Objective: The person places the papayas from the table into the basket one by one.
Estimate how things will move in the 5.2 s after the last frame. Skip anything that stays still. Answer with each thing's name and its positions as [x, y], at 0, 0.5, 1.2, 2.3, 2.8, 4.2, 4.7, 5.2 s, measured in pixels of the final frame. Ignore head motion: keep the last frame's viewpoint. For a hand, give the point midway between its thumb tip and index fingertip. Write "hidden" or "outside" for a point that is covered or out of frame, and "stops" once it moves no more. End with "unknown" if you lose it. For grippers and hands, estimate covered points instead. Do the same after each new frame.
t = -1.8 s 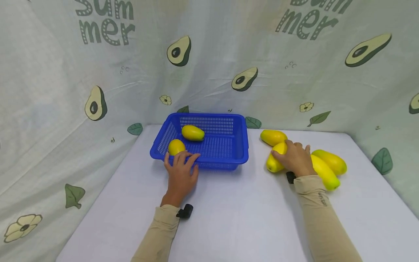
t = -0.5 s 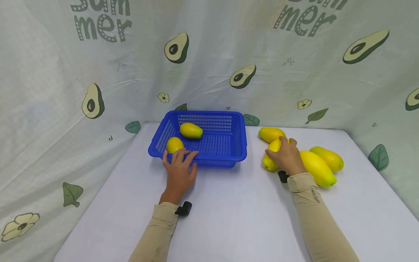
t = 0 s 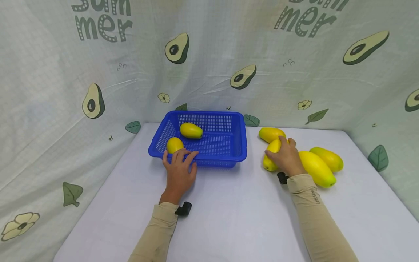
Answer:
large yellow papaya: [273, 154] [274, 154] [275, 152] [265, 142] [257, 143] [234, 134] [234, 127] [230, 125]
right hand: [276, 145] [276, 144] [277, 141] [275, 130] [265, 129] [239, 120] [238, 113] [234, 113]

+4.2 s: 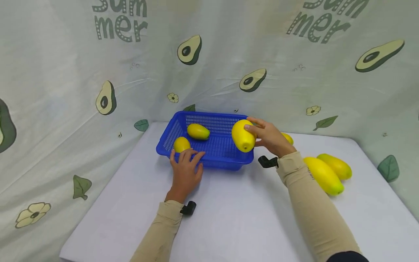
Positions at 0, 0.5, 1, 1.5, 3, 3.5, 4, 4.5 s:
large yellow papaya: [244, 135] [244, 129] [239, 127] [237, 127] [207, 140] stops
right hand: [248, 122] [247, 116] [243, 115] [240, 115] [259, 123] [270, 131] [276, 137] [291, 147]

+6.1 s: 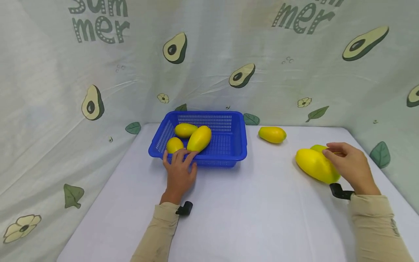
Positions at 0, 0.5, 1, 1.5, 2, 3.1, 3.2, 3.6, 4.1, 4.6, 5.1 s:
large yellow papaya with green tip: [317, 166] [317, 166] [317, 166] [314, 169] [311, 170] [307, 168] [306, 167] [304, 168] [298, 158] [290, 148] [284, 142]
right hand: [331, 149] [327, 155] [324, 157] [321, 159] [317, 161] [312, 162] [312, 162] [311, 161] [307, 152] [297, 142] [288, 135]

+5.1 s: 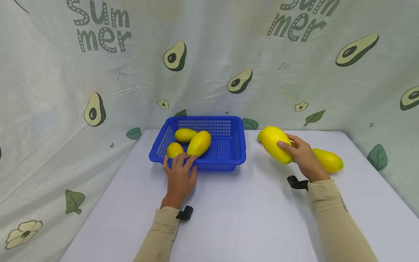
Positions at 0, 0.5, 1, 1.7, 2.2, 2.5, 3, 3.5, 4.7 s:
large yellow papaya with green tip: [277, 145] [267, 137] [259, 128] [242, 123] [239, 119] [234, 118] [231, 117] [227, 119] [217, 150]
right hand: [284, 138] [274, 130] [264, 121] [245, 116] [242, 112] [236, 110] [231, 110] [228, 112] [241, 112]

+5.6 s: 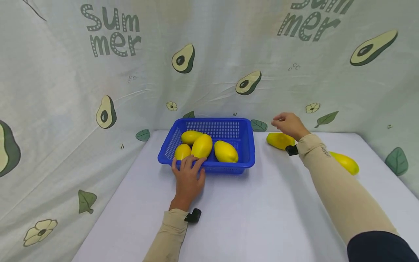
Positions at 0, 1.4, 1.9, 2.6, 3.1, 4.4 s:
small yellow-orange papaya: [280, 141] [280, 141] [270, 143] [272, 143] [271, 143] [265, 140]
right hand: [276, 121] [279, 136] [278, 137] [280, 140] [281, 139] [277, 133]

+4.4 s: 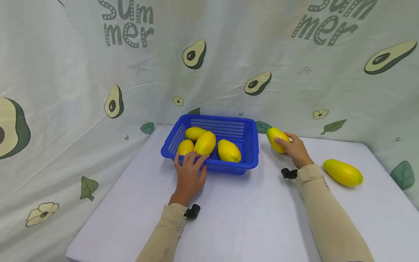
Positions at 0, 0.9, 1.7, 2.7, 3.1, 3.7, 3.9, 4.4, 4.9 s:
small yellow-orange papaya: [279, 140] [279, 134] [264, 127] [245, 124] [235, 126] [224, 132] [222, 134] [221, 135] [218, 140]
right hand: [284, 135] [282, 128] [266, 121] [246, 118] [234, 120] [223, 126] stops

